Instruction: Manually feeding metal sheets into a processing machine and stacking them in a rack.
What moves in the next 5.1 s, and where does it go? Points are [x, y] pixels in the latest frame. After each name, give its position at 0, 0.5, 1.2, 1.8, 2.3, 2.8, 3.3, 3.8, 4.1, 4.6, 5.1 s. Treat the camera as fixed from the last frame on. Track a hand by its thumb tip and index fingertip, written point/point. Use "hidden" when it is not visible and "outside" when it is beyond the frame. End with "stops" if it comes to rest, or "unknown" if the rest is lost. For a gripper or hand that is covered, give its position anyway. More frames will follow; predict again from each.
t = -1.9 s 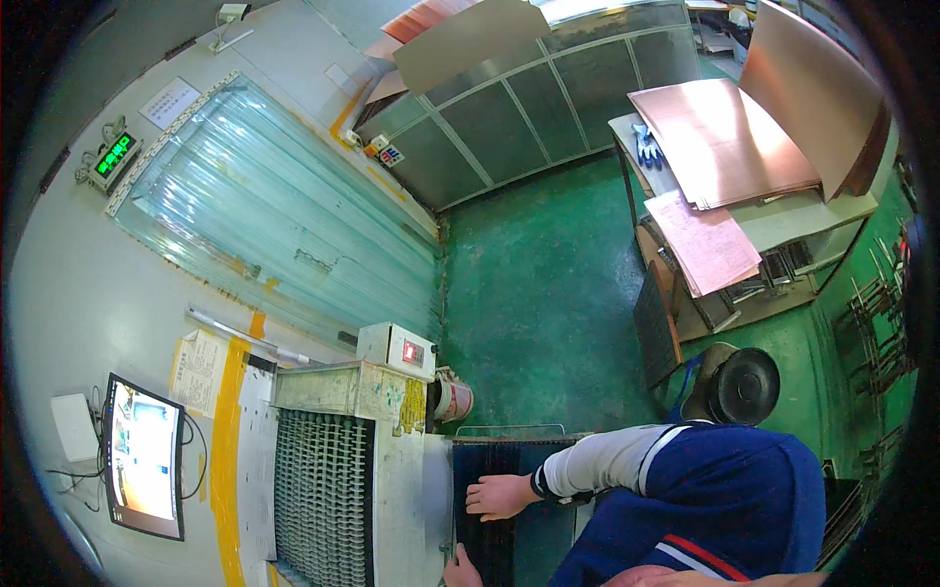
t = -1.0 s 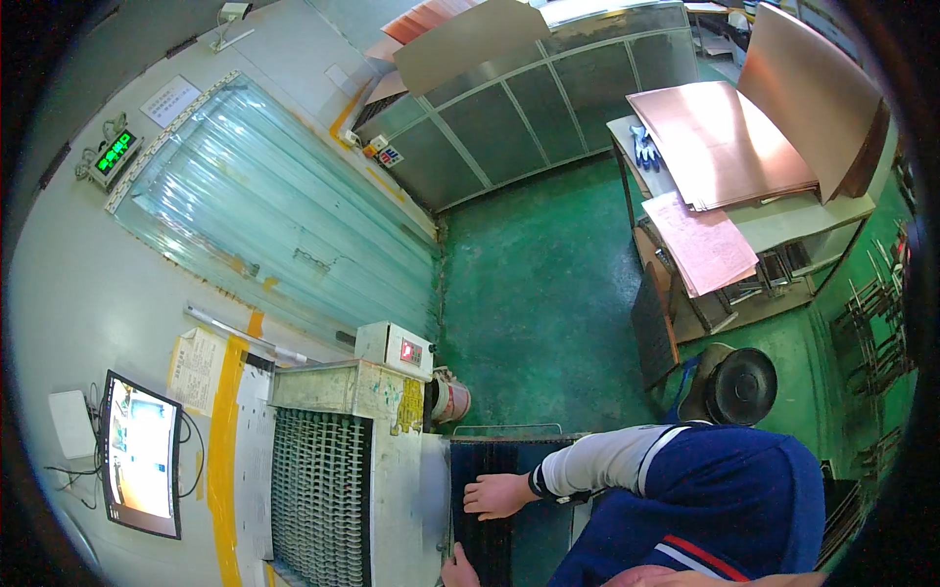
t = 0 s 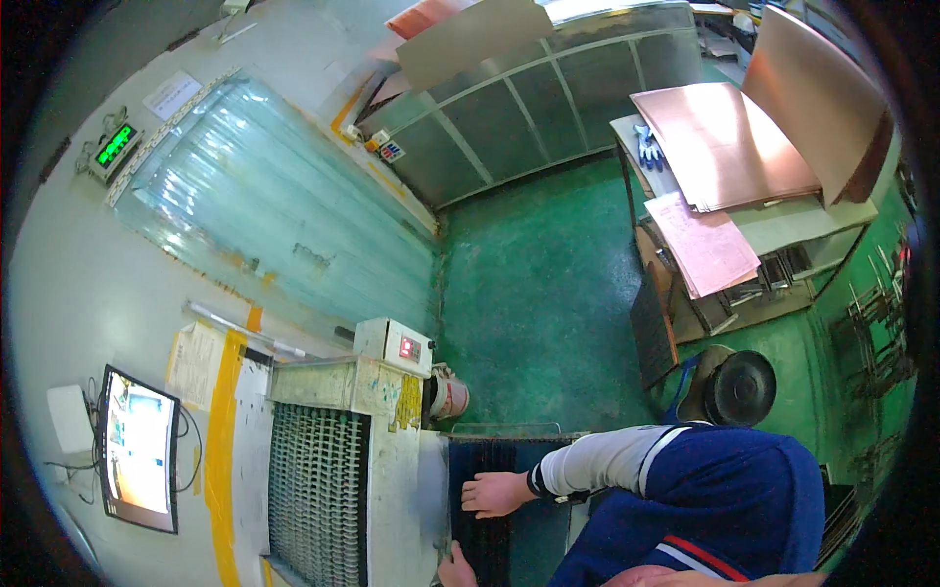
blue metal sheet: hidden hidden hidden hidden [471, 534] [463, 548] [333, 509] [326, 509] [308, 505] [300, 497] [293, 492]
left hand: [455, 545]/[445, 553] [462, 529]/[468, 546] [466, 520]/[474, 536] [469, 519]/[461, 529] [507, 533]/[483, 535] [514, 532]/[487, 533] [511, 532]/[487, 535] [509, 537]/[479, 537] [498, 566]/[472, 572] [501, 585]/outside [503, 585]/outside
right hand: [478, 518]/[467, 509] [483, 504]/[465, 497] [464, 483]/[447, 477] [468, 490]/[464, 482] [470, 496]/[467, 483] [462, 514]/[459, 505] [318, 446]/[322, 442] [340, 469]/[337, 464] [333, 493]/[335, 496] [341, 509]/[328, 501] [325, 503]/[313, 495]

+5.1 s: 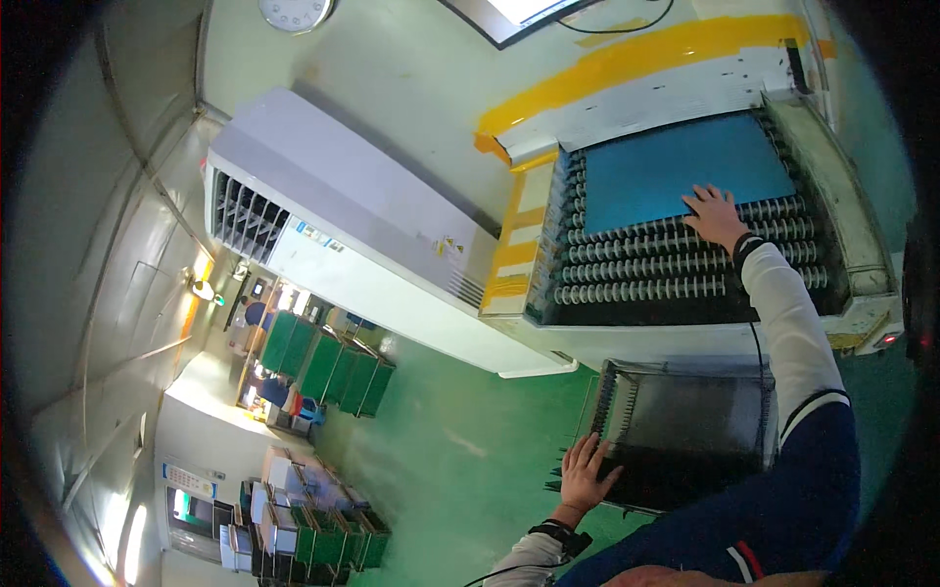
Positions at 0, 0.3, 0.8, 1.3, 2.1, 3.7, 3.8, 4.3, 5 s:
blue metal sheet: hidden hidden hidden hidden [635, 456] [677, 284] [677, 285] [677, 272] [673, 274]
left hand: [617, 466]/[606, 437] [623, 463]/[610, 437] [634, 456]/[618, 431] [640, 455]/[624, 441] [639, 460]/[627, 453] [626, 464]/[613, 454] stops
right hand: [687, 221]/[686, 197] [684, 235]/[686, 214] [684, 415]/[686, 399] [691, 426]/[700, 418] [698, 432]/[705, 418] [728, 318]/[728, 322] [727, 318]/[727, 323] [724, 309]/[717, 317] [722, 304]/[717, 315]

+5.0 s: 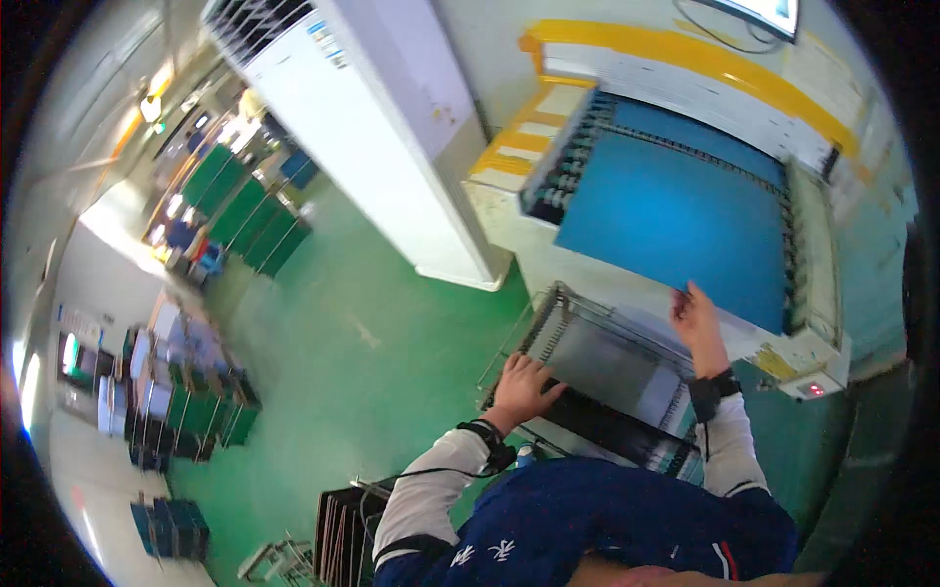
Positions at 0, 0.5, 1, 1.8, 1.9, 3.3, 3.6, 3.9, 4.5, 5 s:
blue metal sheet: [680, 225] [644, 208] stops
left hand: [560, 387]/[549, 373] [567, 384]/[554, 367] [577, 381]/[568, 355] [583, 384]/[577, 355] [579, 386]/[571, 363] [583, 383]/[571, 379] stops
right hand: [690, 281]/[680, 288] [659, 321]/[654, 333] [639, 384]/[652, 385] [650, 380]/[666, 387] [643, 380]/[655, 381] [640, 388]/[661, 391] [641, 385]/[661, 389] [636, 383]/[655, 387] [646, 381]/[665, 381] [651, 379]/[667, 377]

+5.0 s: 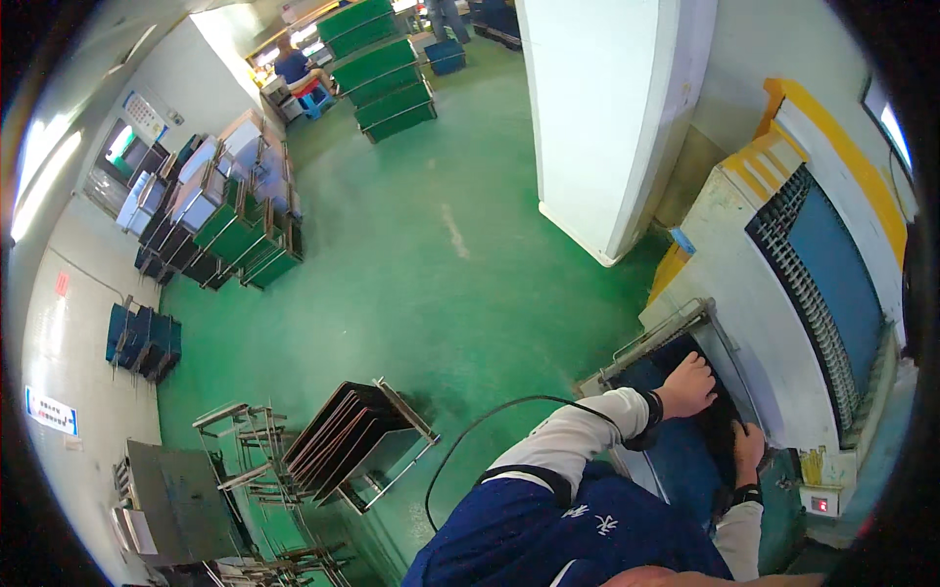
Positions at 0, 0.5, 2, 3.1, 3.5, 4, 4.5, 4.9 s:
left hand: [712, 398]/[702, 389] [712, 397]/[703, 387] [688, 381]/[679, 370] [688, 389]/[681, 366] stops
right hand: [735, 425]/[743, 430] [737, 423]/[745, 430] [713, 410]/[718, 419] stops

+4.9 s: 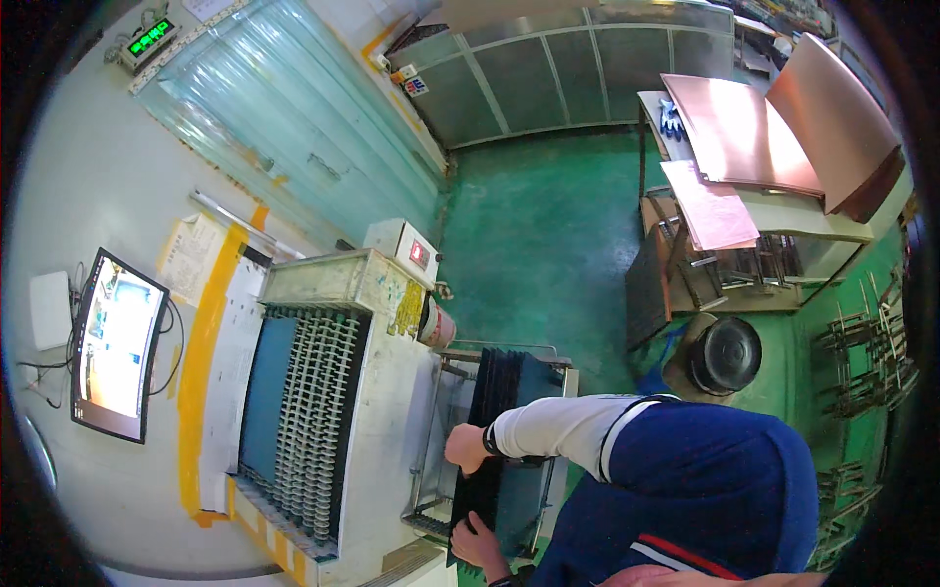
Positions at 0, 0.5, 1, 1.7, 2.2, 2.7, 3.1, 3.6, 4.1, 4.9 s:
blue metal sheet: [468, 451] [468, 451] [469, 450] [416, 479] [265, 444] [306, 426] [300, 421] [290, 419] [278, 463] [278, 463]
left hand: [471, 513]/[463, 523] [471, 513]/[464, 524] [473, 513]/[466, 525] [482, 509]/[475, 519] [483, 507]/[478, 517] [486, 509]/[483, 518] [488, 510]/[483, 521] [492, 510]/[486, 521] [487, 506]/[476, 512] [478, 495]/[450, 504]
right hand: [469, 473]/[465, 459] [469, 474]/[465, 460] [469, 468]/[464, 460] [432, 475]/[425, 468] [338, 390]/[331, 384] [366, 418]/[371, 415] [365, 425]/[380, 439] [361, 432]/[374, 449] [478, 486]/[478, 475] [476, 455]/[476, 446]

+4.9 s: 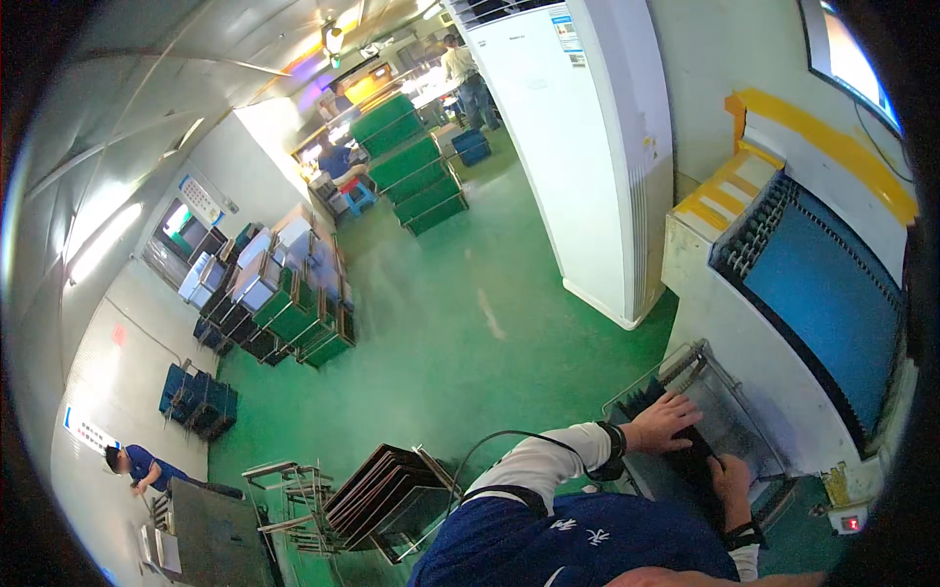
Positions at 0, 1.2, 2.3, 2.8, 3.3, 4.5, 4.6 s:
left hand: [688, 445]/[699, 414] [690, 447]/[701, 426] [691, 445]/[695, 425] [694, 445]/[684, 431] stops

